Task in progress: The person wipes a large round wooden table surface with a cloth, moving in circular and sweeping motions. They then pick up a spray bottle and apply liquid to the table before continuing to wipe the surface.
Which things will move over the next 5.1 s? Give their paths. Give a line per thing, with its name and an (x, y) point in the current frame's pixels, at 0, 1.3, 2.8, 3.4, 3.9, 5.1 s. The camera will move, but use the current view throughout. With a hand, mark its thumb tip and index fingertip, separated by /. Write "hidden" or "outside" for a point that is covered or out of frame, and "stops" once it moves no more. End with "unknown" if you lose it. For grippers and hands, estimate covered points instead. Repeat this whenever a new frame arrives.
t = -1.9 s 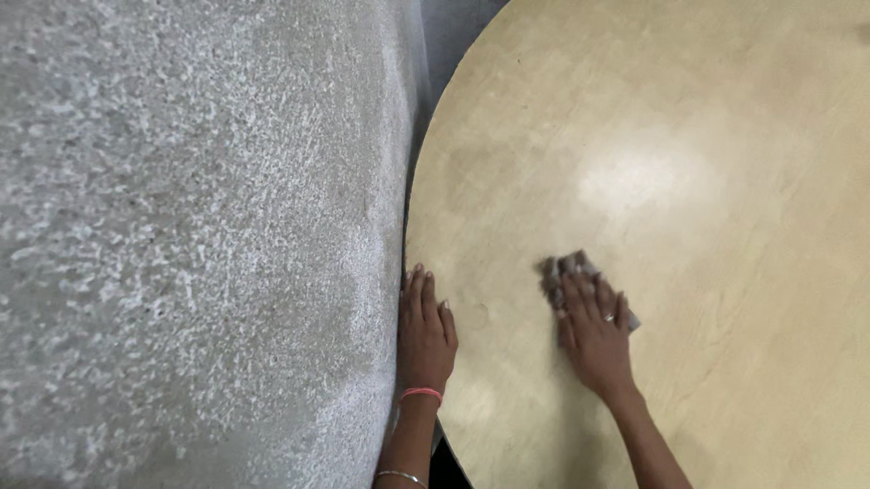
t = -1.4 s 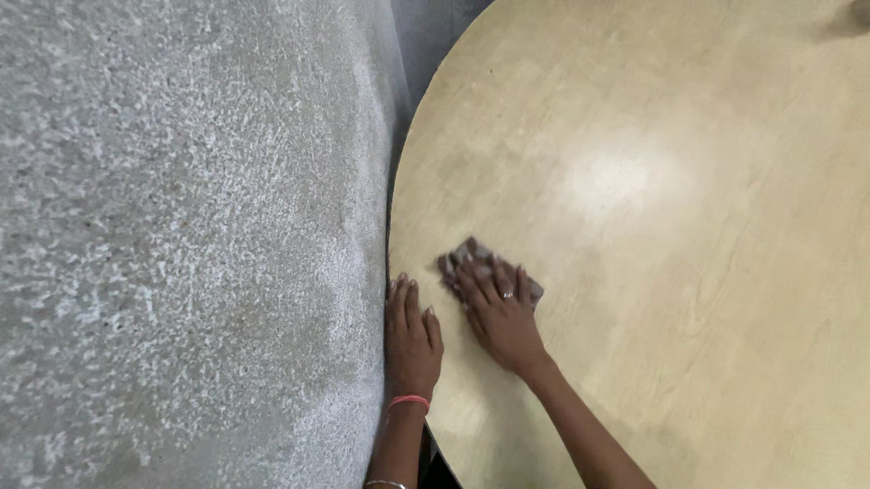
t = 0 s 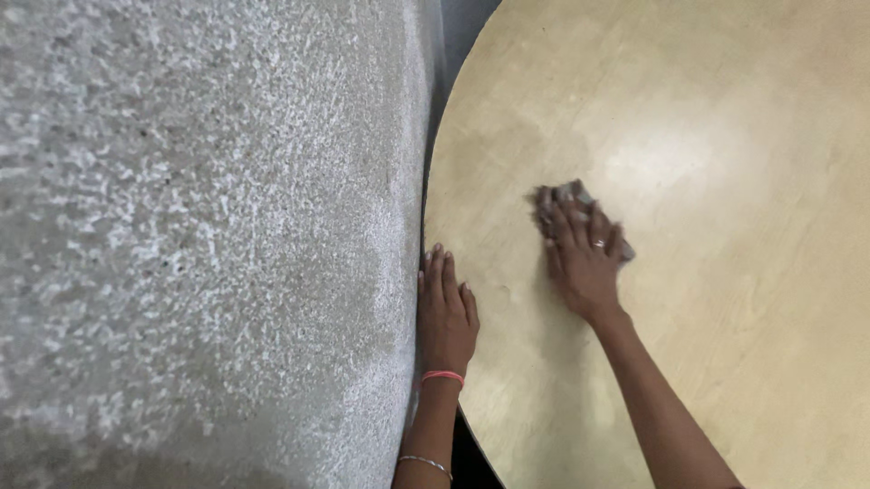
brown and grey striped cloth: (575, 217) (531, 382) (513, 309) (583, 316) (538, 398) (663, 289)
left hand: (464, 282)/(445, 252) (474, 363)/(441, 328) (474, 361)/(442, 328) (465, 367)/(434, 330) (467, 371)/(438, 339) (487, 368)/(472, 328)
right hand: (549, 244)/(558, 205) (523, 422)/(506, 381) (494, 343)/(489, 302) (557, 340)/(567, 301) (528, 433)/(524, 392) (631, 305)/(653, 268)

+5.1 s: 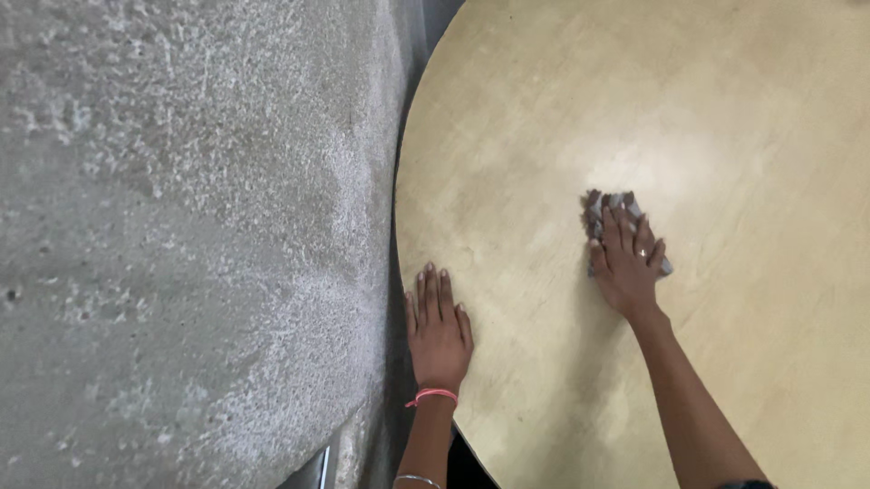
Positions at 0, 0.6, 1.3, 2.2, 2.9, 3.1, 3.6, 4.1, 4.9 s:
brown and grey striped cloth: (620, 227) (527, 302) (662, 161) (672, 183) (648, 244) (661, 223) (604, 325) (688, 311) (626, 284)
left hand: (457, 307)/(440, 271) (449, 301)/(436, 268) (537, 264)/(513, 227) (526, 264)/(514, 227) (522, 271)/(513, 230) (523, 274)/(514, 232) (531, 283)/(510, 246) (514, 309)/(495, 270) (495, 314)/(486, 275)
right hand: (593, 245)/(609, 209) (518, 340)/(509, 300) (630, 176)/(650, 144) (648, 200)/(659, 166) (631, 273)/(639, 235) (623, 239)/(650, 208) (587, 362)/(590, 317) (661, 331)/(666, 293) (632, 313)/(613, 279)

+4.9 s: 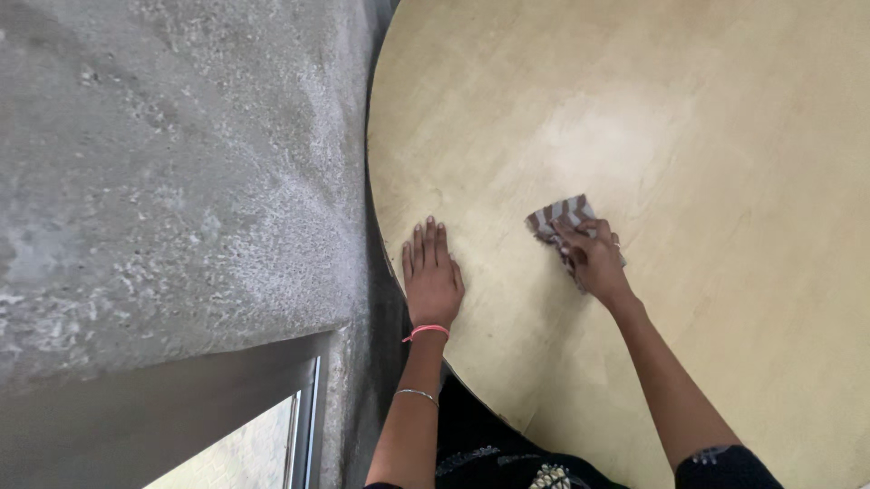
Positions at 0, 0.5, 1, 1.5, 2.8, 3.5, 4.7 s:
brown and grey striped cloth: (567, 228) (455, 235) (521, 250) (428, 240) (553, 301) (500, 337) (558, 321)
left hand: (449, 259)/(439, 225) (441, 258)/(425, 223) (413, 248)/(392, 222) (411, 249)/(387, 223) (451, 335)/(420, 310) (451, 342)/(415, 322) (450, 344)/(416, 321)
right hand: (574, 253)/(555, 224) (461, 268)/(441, 250) (537, 269)/(512, 244) (437, 266)/(422, 243) (572, 324)/(552, 297) (517, 358)/(486, 337) (578, 343)/(558, 318)

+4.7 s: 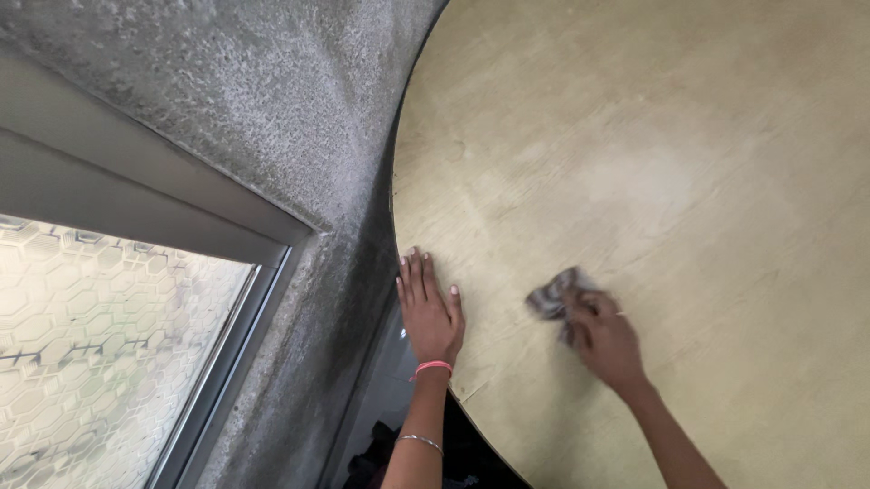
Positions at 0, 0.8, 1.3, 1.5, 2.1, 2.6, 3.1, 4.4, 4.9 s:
brown and grey striped cloth: (563, 299) (497, 348) (628, 333) (558, 370) (621, 269) (464, 307) (576, 295) (589, 418) (725, 323)
left hand: (452, 284)/(425, 253) (455, 292)/(431, 260) (491, 346)/(457, 321) (504, 361)/(463, 334) (486, 353)/(459, 330) (484, 356)/(442, 334) (489, 350)/(450, 329) (506, 374)/(474, 350) (622, 382)/(580, 366)
right hand: (576, 326)/(564, 295) (508, 372)/(490, 345) (633, 360)/(627, 326) (572, 401)/(546, 367) (628, 297)/(618, 261) (473, 331)/(440, 307) (585, 320)/(567, 286) (606, 434)/(567, 420) (734, 350)/(718, 313)

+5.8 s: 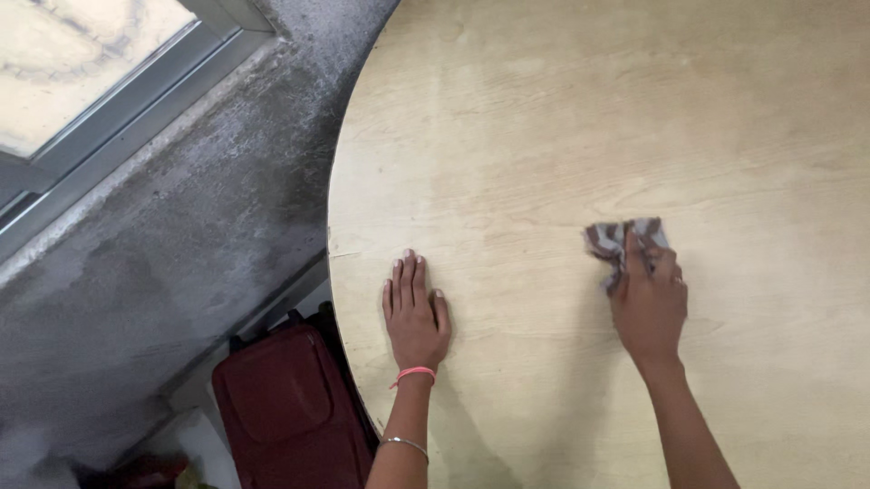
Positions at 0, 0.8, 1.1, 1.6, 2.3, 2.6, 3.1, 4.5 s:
brown and grey striped cloth: (628, 247) (553, 205) (634, 252) (461, 314) (418, 343) (369, 251) (474, 306) (554, 377)
left hand: (435, 292)/(418, 256) (435, 291)/(418, 256) (438, 289)/(418, 254) (422, 297)/(409, 259) (342, 296)/(332, 262) (334, 297)/(323, 264) (333, 295)/(330, 265) outside/(448, 453)
right hand: (623, 278)/(633, 234) (563, 231)/(547, 196) (631, 278)/(633, 242) (450, 344)/(441, 317) (417, 364)/(406, 330) (375, 271)/(351, 240) (469, 332)/(471, 295) (563, 398)/(549, 374)

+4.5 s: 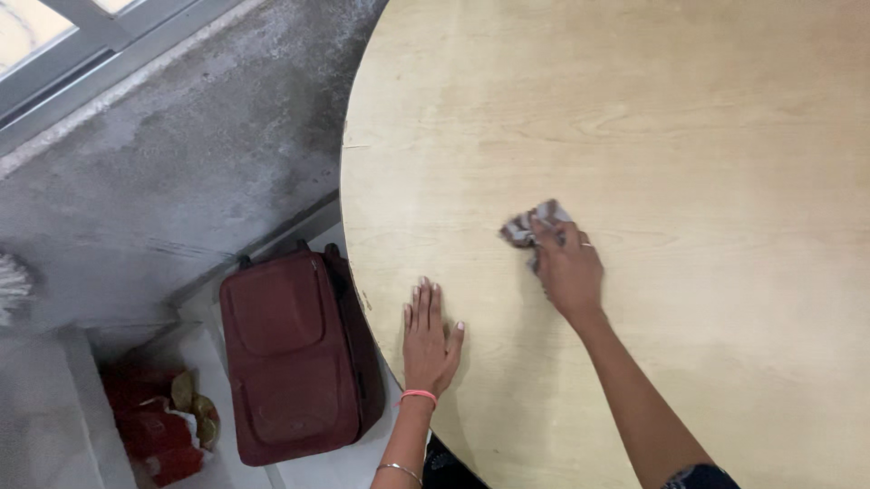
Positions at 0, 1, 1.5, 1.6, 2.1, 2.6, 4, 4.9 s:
brown and grey striped cloth: (538, 228) (469, 230) (428, 297) (401, 281) (443, 209) (444, 313) (713, 274) (764, 241)
left hand: (458, 321)/(433, 282) (398, 304)/(360, 284) (399, 302)/(357, 281) (397, 301)/(354, 281) (416, 302)/(365, 278) (410, 322)/(374, 293) (562, 333)/(541, 299) (562, 333)/(541, 299)
right hand: (544, 248)/(534, 224) (480, 249)/(462, 219) (437, 317)/(411, 286) (404, 307)/(376, 280) (449, 225)/(436, 196) (450, 345)/(434, 309) (696, 308)/(706, 270) (741, 278)/(757, 236)

